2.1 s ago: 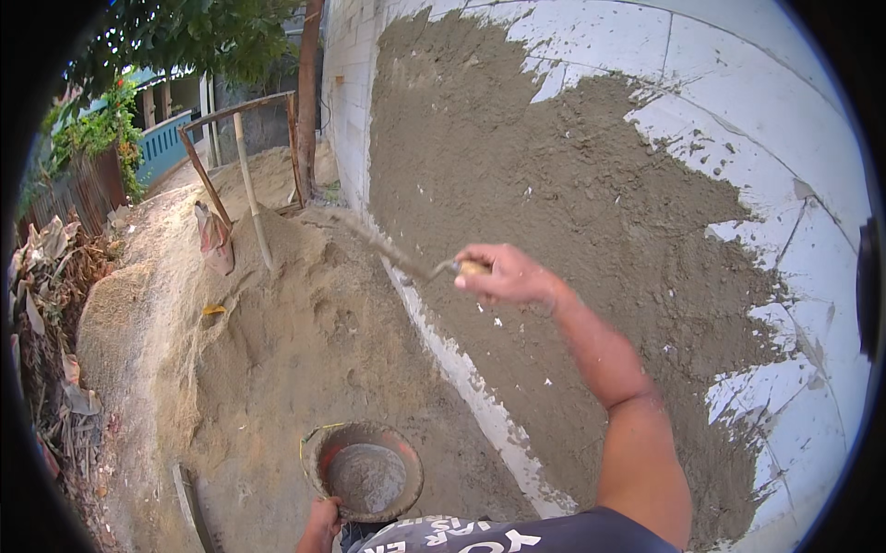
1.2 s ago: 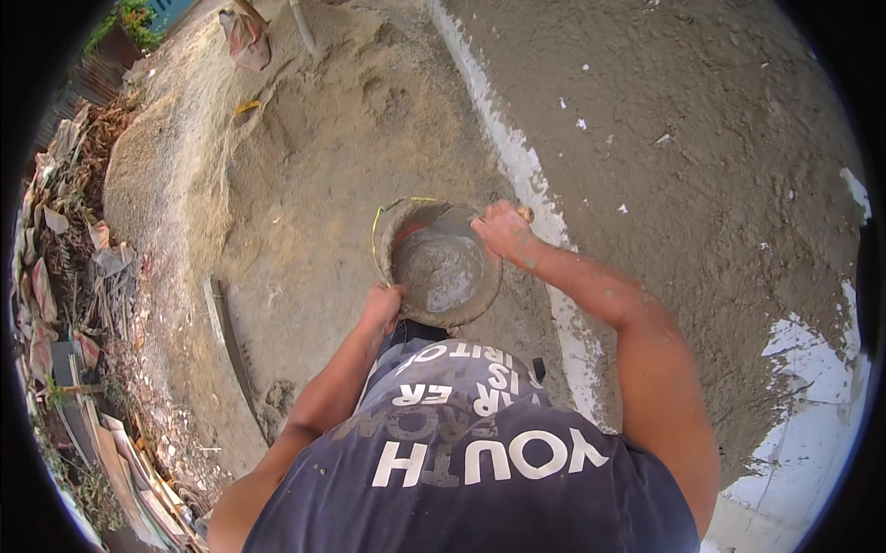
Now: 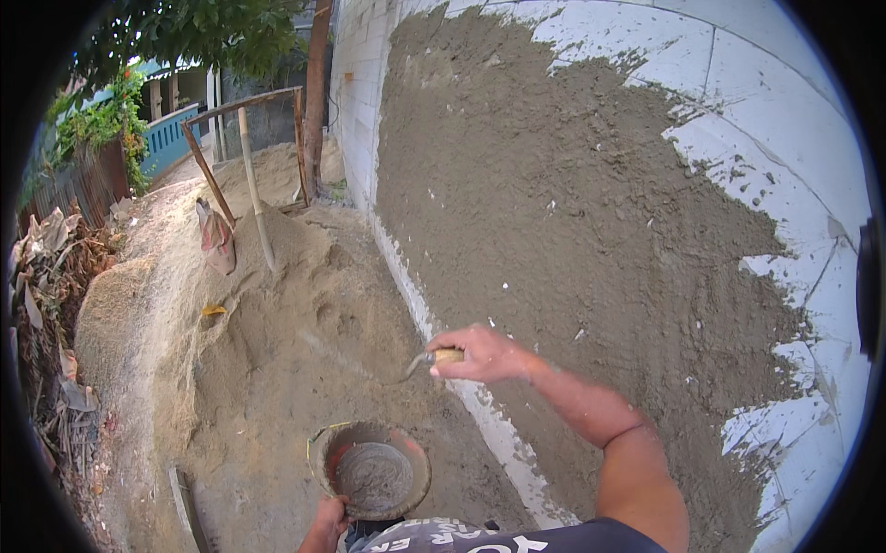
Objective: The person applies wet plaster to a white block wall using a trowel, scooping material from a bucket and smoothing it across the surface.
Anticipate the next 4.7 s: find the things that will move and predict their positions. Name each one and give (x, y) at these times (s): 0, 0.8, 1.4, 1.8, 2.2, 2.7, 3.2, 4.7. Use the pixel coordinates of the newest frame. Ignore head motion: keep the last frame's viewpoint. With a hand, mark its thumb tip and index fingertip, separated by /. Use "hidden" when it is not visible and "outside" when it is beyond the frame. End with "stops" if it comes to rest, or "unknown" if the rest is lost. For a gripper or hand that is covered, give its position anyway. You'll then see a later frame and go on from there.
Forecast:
wooden-handled trowel: (388, 371) (431, 415) (440, 489) (423, 480) (419, 389) (639, 8) (441, 497) outside
plaster-coated bucket: (371, 471) (398, 438) (422, 472) (398, 468) (387, 457) (373, 450) (413, 527) outside
left hand: (348, 499)/(347, 491) (373, 465)/(370, 457) (390, 490)/(389, 479) (370, 490)/(369, 481) (359, 484)/(355, 471) (346, 480)/(342, 474) (389, 552)/(387, 545) outside
right hand: (438, 373)/(433, 353) (460, 425)/(465, 417) (465, 491)/(464, 482) (455, 489)/(459, 477) (447, 397)/(441, 379) (634, 17)/(629, 20) (475, 507)/(477, 495) outside

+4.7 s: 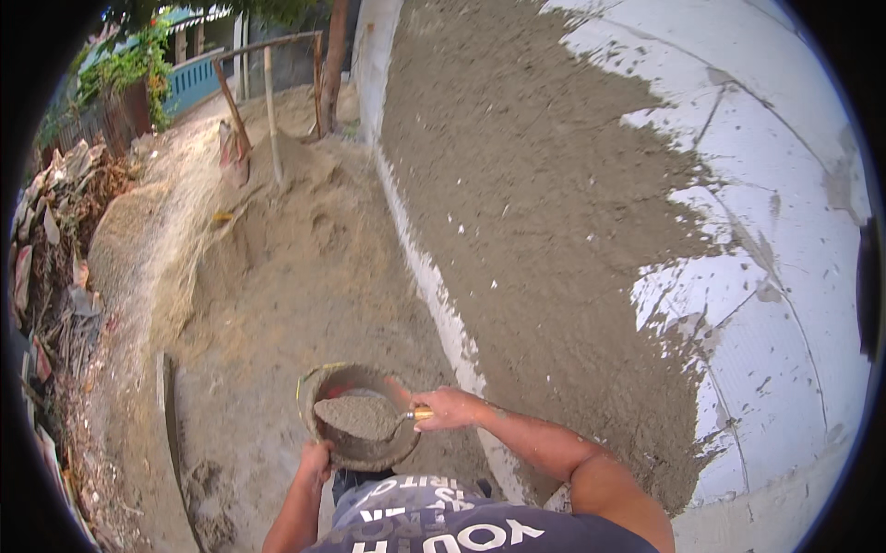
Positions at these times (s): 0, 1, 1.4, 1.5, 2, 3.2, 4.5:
wooden-handled trowel: (374, 416) (365, 450) (396, 499) (399, 520) (384, 467) (485, 282) (374, 448)
plaster-coated bucket: (360, 416) (338, 461) (362, 501) (368, 497) (359, 465) (348, 415) (355, 450)
left hand: (332, 445)/(333, 431) (310, 486)/(306, 475) (338, 527)/(332, 508) (340, 525)/(333, 505) (337, 493)/(331, 480) (323, 441)/(320, 430) (332, 476)/(328, 461)
right hand: (418, 426)/(416, 404) (389, 454)/(393, 444) (414, 505)/(411, 498) (415, 518)/(413, 506) (416, 476)/(419, 463) (485, 279)/(488, 273) (409, 462)/(416, 447)

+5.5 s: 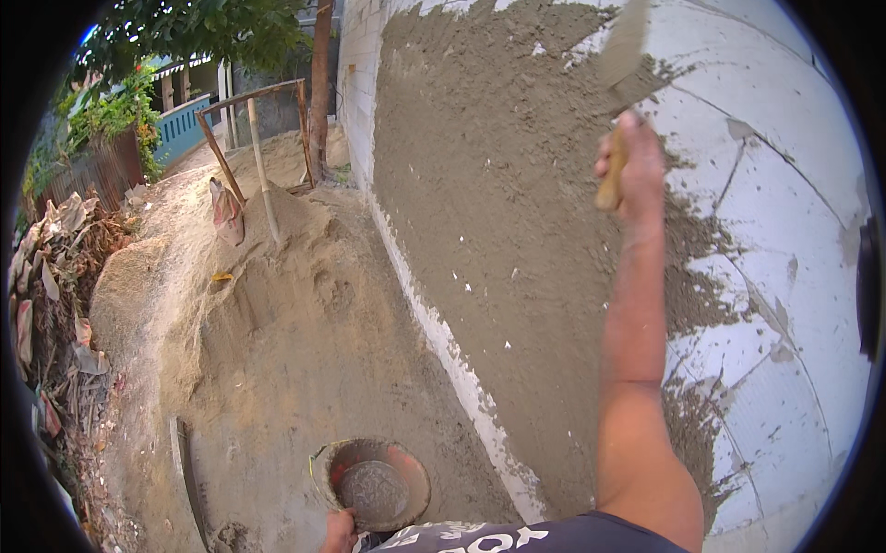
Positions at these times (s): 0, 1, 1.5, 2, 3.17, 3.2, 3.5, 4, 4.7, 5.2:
wooden-handled trowel: (619, 100) outside outside outside outside outside outside outside outside outside
plaster-coated bucket: (374, 485) outside outside outside outside outside outside outside outside outside
left hand: (354, 515)/(349, 507) outside outside outside outside outside outside outside outside outside
right hand: (626, 114)/(615, 122) outside outside outside outside outside outside outside outside outside

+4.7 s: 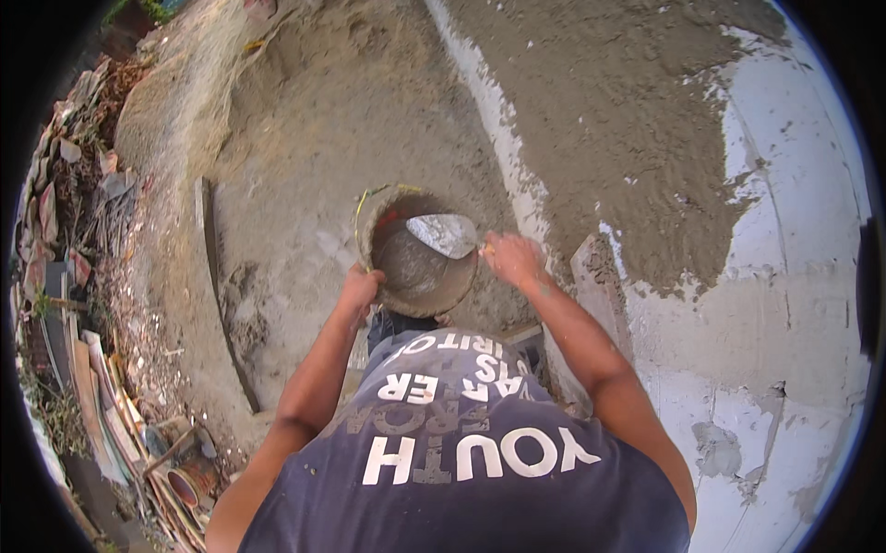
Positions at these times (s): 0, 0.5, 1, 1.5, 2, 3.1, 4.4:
wooden-handled trowel: (451, 239) (433, 296) (431, 259) (488, 40) (596, 188) (422, 269) (449, 226)
plaster-coated bucket: (418, 252) (415, 265) (407, 250) (392, 258) (405, 259) (400, 254) (418, 257)
left hand: (382, 277)/(381, 264) (382, 287)/(381, 269) (372, 278)/(370, 265) (360, 288)/(360, 272) (370, 286)/(367, 270) (371, 284)/(370, 272) (387, 283)/(384, 265)
right hand: (484, 254)/(492, 241) (452, 295)/(456, 285) (458, 275)/(462, 263) (548, 72)/(546, 77) (591, 189)/(589, 186) (456, 281)/(460, 269) (455, 237)/(455, 227)

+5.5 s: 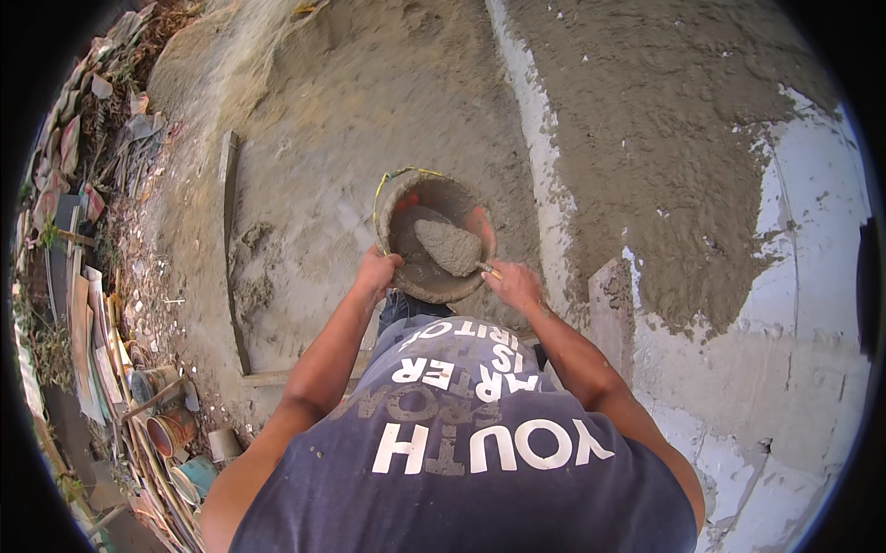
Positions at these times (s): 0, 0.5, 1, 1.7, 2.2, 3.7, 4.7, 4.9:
wooden-handled trowel: (460, 254) (452, 210) hidden (472, 240) (436, 258) (504, 245) (265, 172) (265, 180)
plaster-coated bucket: (436, 236) (436, 224) (433, 237) (448, 259) (423, 246) (410, 115) (432, 181) (407, 194)
left hand: (401, 260)/(399, 243) (403, 247)/(402, 229) (399, 256)/(394, 239) (411, 279)/(410, 256) (391, 275)/(391, 260) (385, 105)/(395, 110) (445, 147)/(452, 155) (424, 167)/(429, 173)
right hand: (486, 274)/(491, 263) (491, 240)/(492, 223) unknown

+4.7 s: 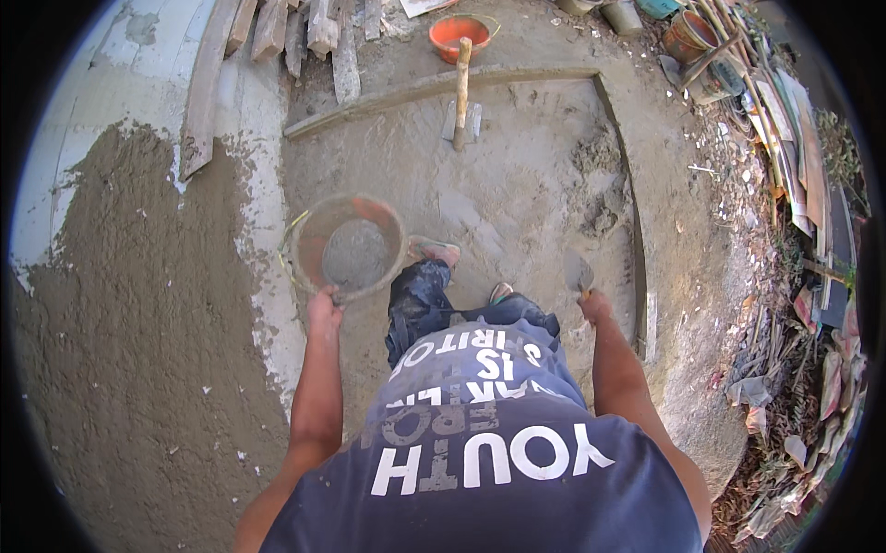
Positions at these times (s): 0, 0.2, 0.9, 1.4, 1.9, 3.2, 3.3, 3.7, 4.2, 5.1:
wooden-handled trowel: (581, 281) (573, 261) (528, 264) (351, 121) (406, 99) (406, 99) (406, 99) (406, 99) (409, 96) (330, 115)
plaster-coated bucket: (347, 247) (374, 231) (367, 199) (350, 85) (393, 63) (379, 76) (381, 75) (379, 71) (371, 67) (265, 109)
orange water bucket: (460, 37) (460, 37) (460, 37) (460, 37) (460, 37) (429, 40) (422, 38) (415, 39) (450, 39) (450, 39)
left hand: (333, 286)/(330, 280) (357, 263)/(353, 258) (344, 223)/(337, 215) (320, 101)/(319, 97) (367, 69)/(368, 68) (360, 79)/(358, 85) (363, 77)/(360, 85) (363, 74)/(361, 81) (352, 78)/(353, 81) (262, 136)/(262, 136)
right hand: (580, 297)/(589, 293) (575, 288)/(581, 283) (522, 278)/(536, 276) (361, 92)/(370, 93) (454, 50)/(458, 58) (446, 40)/(452, 40) (439, 37)/(445, 34) (431, 38)/(439, 30) (391, 54)/(409, 44) (284, 87)/(288, 80)

